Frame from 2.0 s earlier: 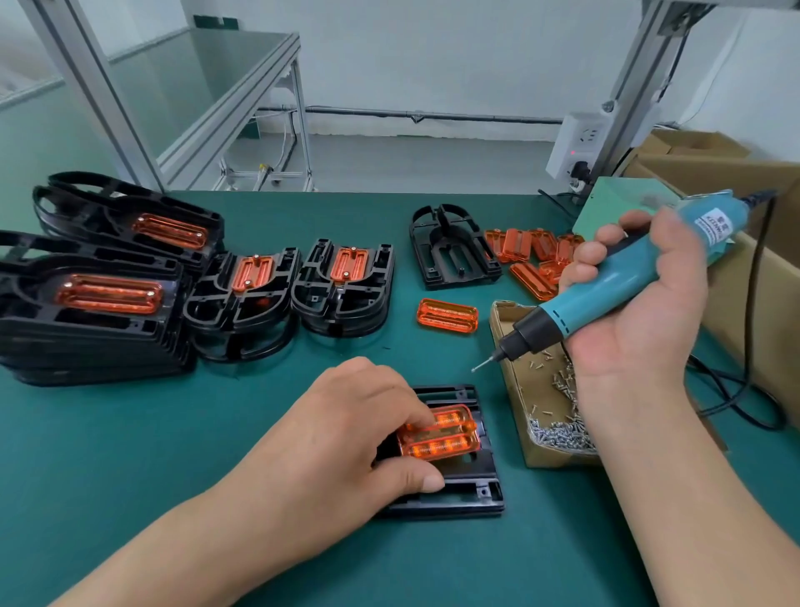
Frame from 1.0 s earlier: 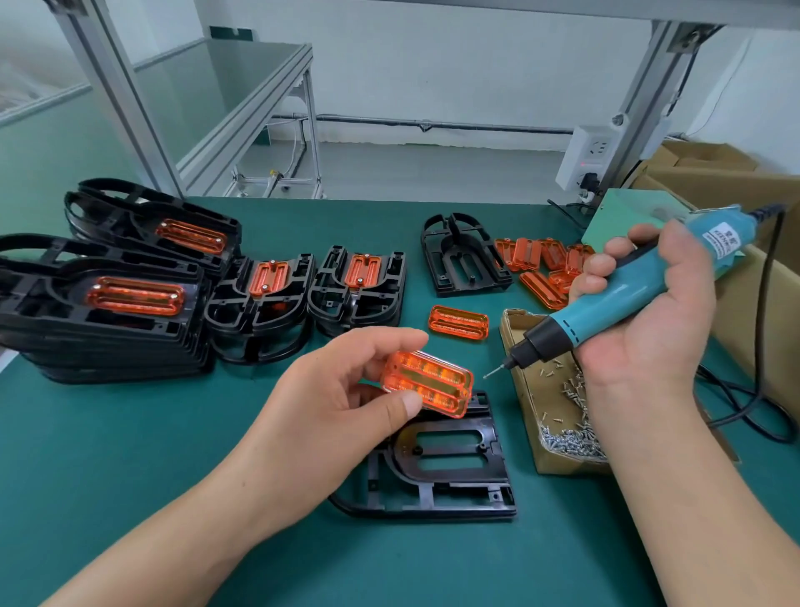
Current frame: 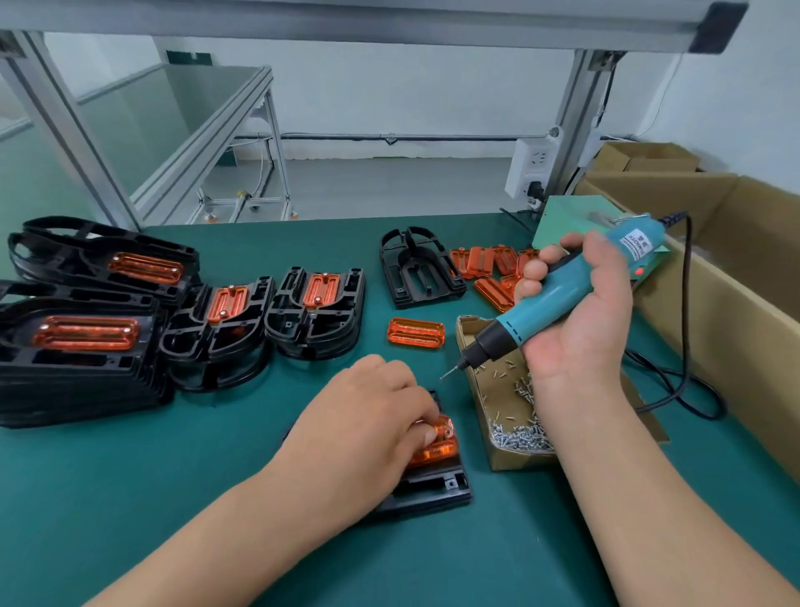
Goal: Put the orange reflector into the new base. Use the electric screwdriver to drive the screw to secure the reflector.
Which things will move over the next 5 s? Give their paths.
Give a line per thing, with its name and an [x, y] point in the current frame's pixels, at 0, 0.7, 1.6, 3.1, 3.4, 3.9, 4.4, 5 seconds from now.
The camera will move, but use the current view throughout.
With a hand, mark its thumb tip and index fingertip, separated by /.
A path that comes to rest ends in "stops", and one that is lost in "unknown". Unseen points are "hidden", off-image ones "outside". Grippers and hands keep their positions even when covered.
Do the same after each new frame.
teal electric screwdriver: [565, 290] [564, 288] [565, 289] [632, 283] [628, 285] stops
orange reflector: [428, 442] [416, 442] [408, 445] hidden hidden hidden hidden hidden
left hand: [438, 425]/[441, 419] [408, 453]/[395, 440] [388, 449]/[379, 450] [525, 426]/[516, 415] [525, 422]/[528, 422] [543, 425]/[538, 423] [520, 391]/[535, 398] [534, 405]/[540, 411]
right hand: [574, 239]/[562, 246] [574, 239]/[562, 246] [576, 239]/[563, 246] [661, 235]/[648, 244] [658, 235]/[642, 244] [653, 236]/[638, 243] [645, 237]/[632, 242] [646, 236]/[634, 243]

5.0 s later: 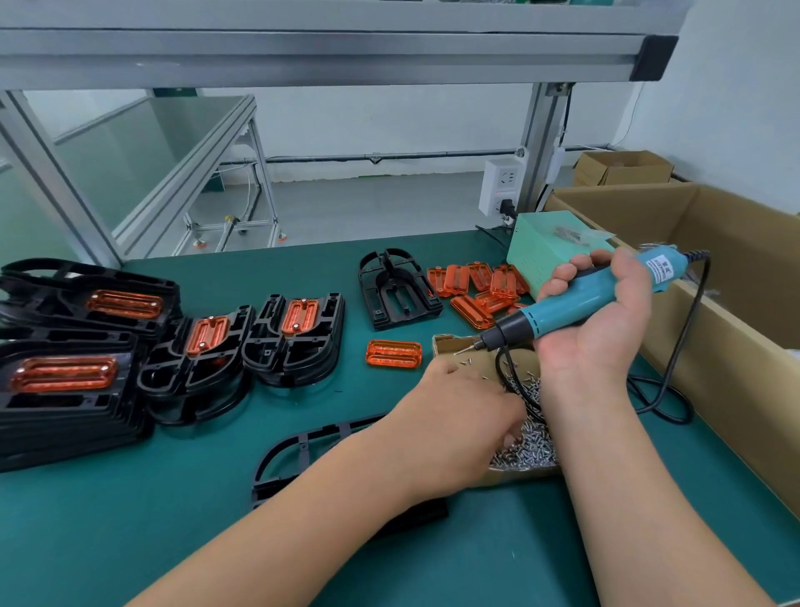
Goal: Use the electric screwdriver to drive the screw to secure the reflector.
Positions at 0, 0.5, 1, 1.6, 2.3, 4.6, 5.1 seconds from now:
teal electric screwdriver: [585, 298] [568, 298] [547, 307] [543, 305] [544, 305] hidden hidden
small silver screw: hidden [404, 392] [389, 398] [384, 400] stops
left hand: [506, 420]/[512, 427] [394, 398]/[401, 406] [388, 403]/[388, 401] [382, 404]/[388, 405] [381, 406]/[387, 405] [381, 419]/[386, 400] [387, 421]/[386, 403]
right hand: [600, 253]/[589, 260] [593, 252]/[578, 258] [586, 250]/[556, 258] [581, 245]/[549, 251] [582, 248]/[548, 255] unknown

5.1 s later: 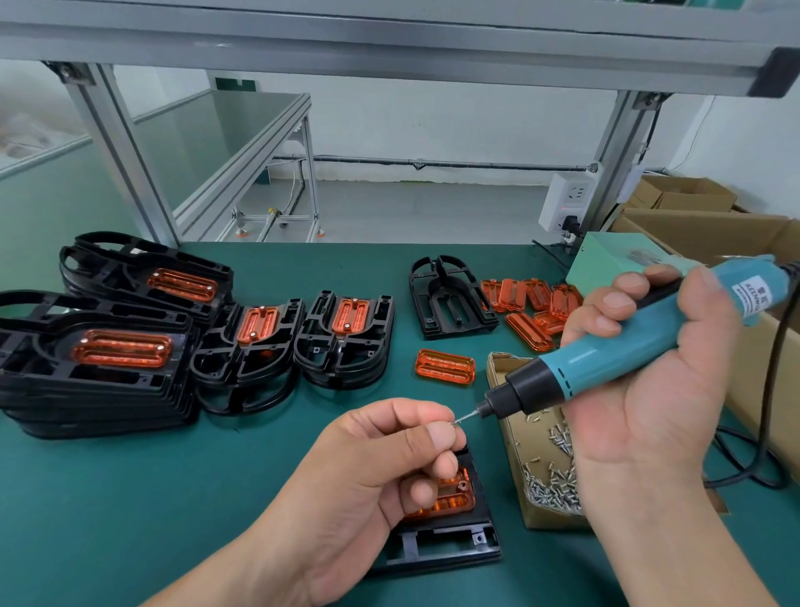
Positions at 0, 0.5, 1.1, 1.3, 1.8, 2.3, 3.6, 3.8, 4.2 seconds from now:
teal electric screwdriver: hidden [634, 338] [614, 337] [594, 340] [602, 343] [589, 336] [580, 334] [567, 333] [489, 332]
small silver screw: [452, 424] [451, 431] [450, 434] [449, 438] [456, 441] [465, 471] [466, 483] stops
left hand: [457, 446]/[454, 424] [450, 434]/[451, 448] [438, 446]/[441, 425] [443, 448]/[446, 412] [451, 436]/[448, 396] [448, 482]/[449, 453] [441, 472]/[434, 460] [437, 472]/[431, 466] [436, 472]/[427, 466]

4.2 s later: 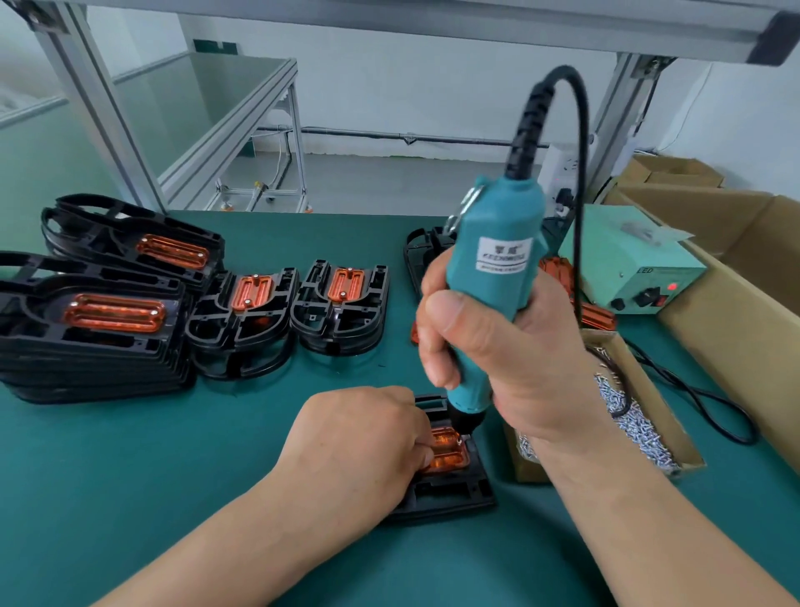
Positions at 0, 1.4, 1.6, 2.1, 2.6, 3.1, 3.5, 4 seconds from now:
teal electric screwdriver: [492, 288] [604, 303] [604, 302] [616, 300] [616, 301] [600, 307] [597, 306] [582, 306]
small silver screw: hidden hidden [401, 383] [419, 395] [439, 408] [444, 412] [443, 410] [438, 403]
left hand: [433, 431]/[424, 426] [401, 379]/[418, 357] [400, 364]/[414, 362] [426, 367]/[420, 392] [433, 413]/[457, 409] [434, 415]/[456, 406] [432, 415]/[454, 405] [426, 405]/[452, 368]
right hand: [423, 289]/[436, 304] [627, 239]/[611, 252] [624, 241]/[611, 254] [647, 235]/[628, 248] [647, 234]/[627, 245] [628, 241]/[607, 253] [623, 243]/[603, 252] [614, 240]/[590, 253]

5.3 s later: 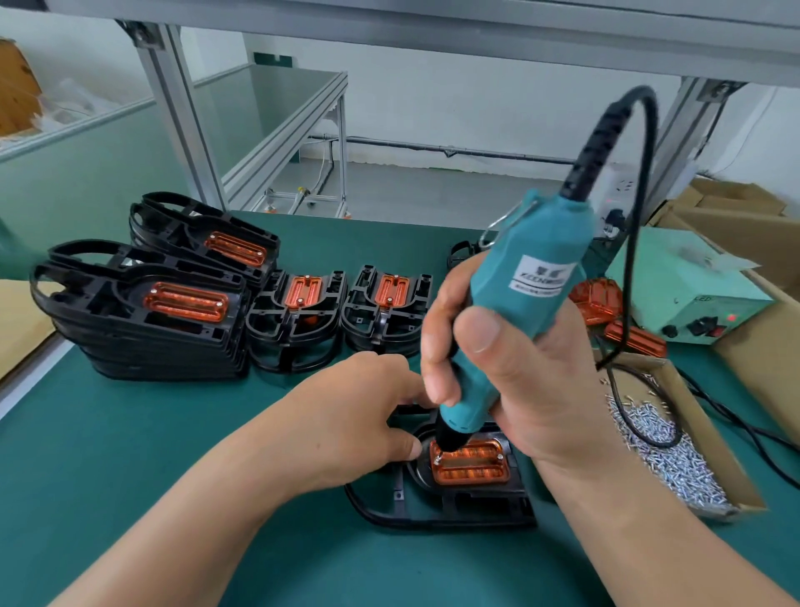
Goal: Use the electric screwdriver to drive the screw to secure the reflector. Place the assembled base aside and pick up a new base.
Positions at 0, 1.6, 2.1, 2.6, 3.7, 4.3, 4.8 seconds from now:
teal electric screwdriver: [515, 307] [674, 313] [692, 317] [709, 321] [704, 325] hidden hidden
black plastic base: [442, 473] [445, 472] [329, 264] [309, 288] [294, 292] stops
orange reflector: [469, 462] [471, 465] [343, 261] [316, 278] [309, 280] stops
black plastic base: [465, 257] [465, 257] [465, 257] [465, 257] [503, 281] [528, 249] [492, 344]
left hand: [425, 442]/[434, 402] [472, 514]/[487, 420] [380, 280]/[336, 258] [343, 295]/[298, 296] [459, 280]/[474, 275] [497, 274]/[512, 267] unknown
right hand: [457, 299]/[444, 295] [698, 259]/[679, 269] unknown

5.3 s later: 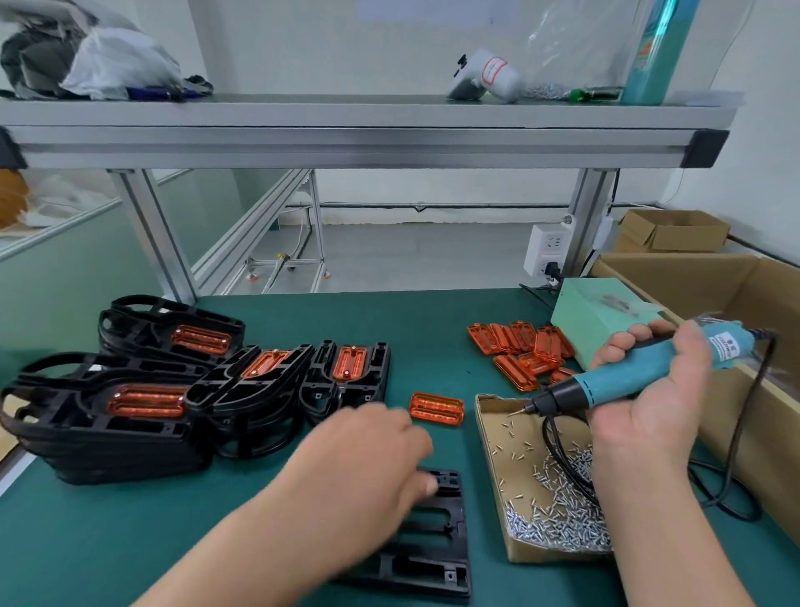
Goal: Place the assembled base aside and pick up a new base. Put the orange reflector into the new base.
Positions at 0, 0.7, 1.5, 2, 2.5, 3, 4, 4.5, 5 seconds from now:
teal electric screwdriver: [640, 372] [640, 371] [639, 364] [625, 368] [606, 375] [617, 372] stops
orange reflector: [436, 408] [449, 420] [413, 524] [404, 538] [403, 521] [395, 522] [417, 508] [431, 536] [423, 540]
left hand: [444, 473]/[429, 447] [412, 405]/[430, 404] [407, 496]/[418, 499] [390, 505]/[421, 496] [383, 495]/[428, 453] [380, 493]/[416, 478] [388, 482]/[412, 464] [409, 505]/[448, 481] [427, 543]/[411, 519]
right hand: [675, 321]/[658, 331] [666, 324]/[653, 331] [689, 105]/[674, 120] unknown

